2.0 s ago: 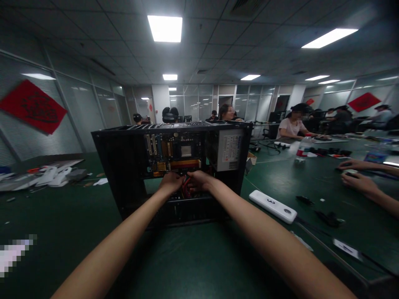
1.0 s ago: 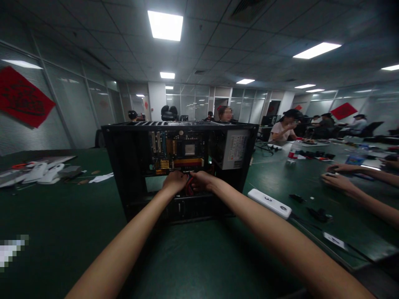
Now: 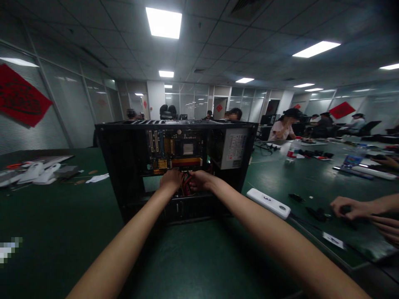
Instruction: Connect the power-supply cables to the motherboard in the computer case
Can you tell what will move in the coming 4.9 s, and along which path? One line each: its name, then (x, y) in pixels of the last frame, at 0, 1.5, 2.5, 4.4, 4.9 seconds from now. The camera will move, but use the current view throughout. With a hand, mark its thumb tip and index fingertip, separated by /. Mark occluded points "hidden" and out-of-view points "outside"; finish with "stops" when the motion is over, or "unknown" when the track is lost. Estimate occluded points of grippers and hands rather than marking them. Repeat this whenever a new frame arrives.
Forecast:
left hand: (182, 173)/(181, 178) (183, 173)/(180, 177) (184, 173)/(181, 178) (192, 227)/(197, 202) (192, 221)/(183, 195)
right hand: (189, 173)/(187, 177) (191, 174)/(191, 179) (196, 178)/(193, 178) unknown

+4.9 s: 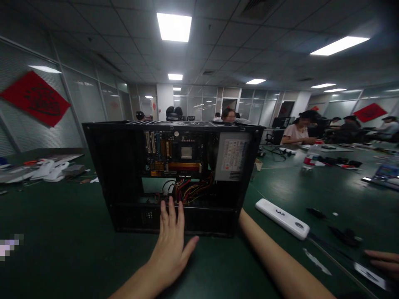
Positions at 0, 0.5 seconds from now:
black open computer case: (175, 178) (157, 178)
left hand: (190, 233)/(181, 204) (173, 209)/(156, 191)

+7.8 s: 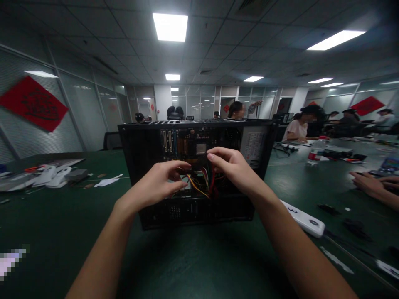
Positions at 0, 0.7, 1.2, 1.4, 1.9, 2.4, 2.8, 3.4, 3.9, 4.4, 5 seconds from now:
multicolored power cable bundle with black connector: (201, 175) (201, 173) (202, 175) (201, 178) (196, 176) (195, 175) (195, 176) (196, 176) (203, 170) (206, 169) (201, 179)
left hand: (187, 183)/(192, 169) (193, 174)/(195, 160) (195, 182)/(197, 155) (197, 187)/(201, 159) (192, 185)/(195, 164) (192, 186)/(195, 165) (191, 187)/(196, 166) (193, 188)/(198, 167) (197, 170)/(194, 158) (204, 163)/(202, 154) (195, 177)/(194, 180)
right hand: (206, 155)/(202, 159) (203, 158)/(198, 159) (198, 160)/(191, 161) (196, 163)/(186, 166) (193, 180)/(187, 158) (194, 181)/(187, 159) (192, 182)/(186, 162) (195, 179)/(188, 163) (202, 163)/(199, 151) (204, 157)/(207, 152) (203, 170)/(206, 165)

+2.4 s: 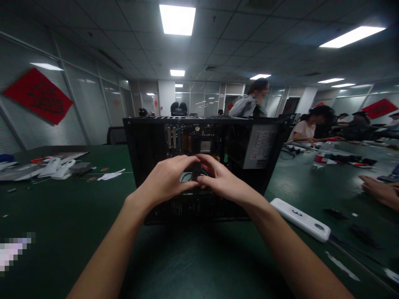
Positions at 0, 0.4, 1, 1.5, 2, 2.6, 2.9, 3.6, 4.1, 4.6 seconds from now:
multicolored power cable bundle with black connector: (199, 173) (200, 173) (201, 173) (209, 168) (211, 166) (204, 176) stops
left hand: (196, 183)/(200, 162) (195, 185)/(201, 163) (198, 185)/(204, 164) (202, 167)/(199, 155) (209, 161)/(207, 151) (198, 175)/(197, 177) stops
right hand: (198, 178)/(192, 156) (197, 179)/(190, 159) (200, 176)/(193, 159) (208, 160)/(204, 148) (209, 155)/(212, 150) (207, 167)/(210, 163) (206, 168)/(209, 164) (205, 168)/(208, 164) stops

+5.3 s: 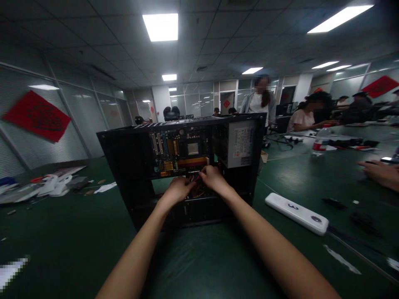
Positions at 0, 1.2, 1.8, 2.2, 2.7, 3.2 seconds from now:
left hand: (195, 183)/(190, 192) (194, 181)/(190, 187) (191, 175)/(193, 175) (189, 174)/(190, 178) stops

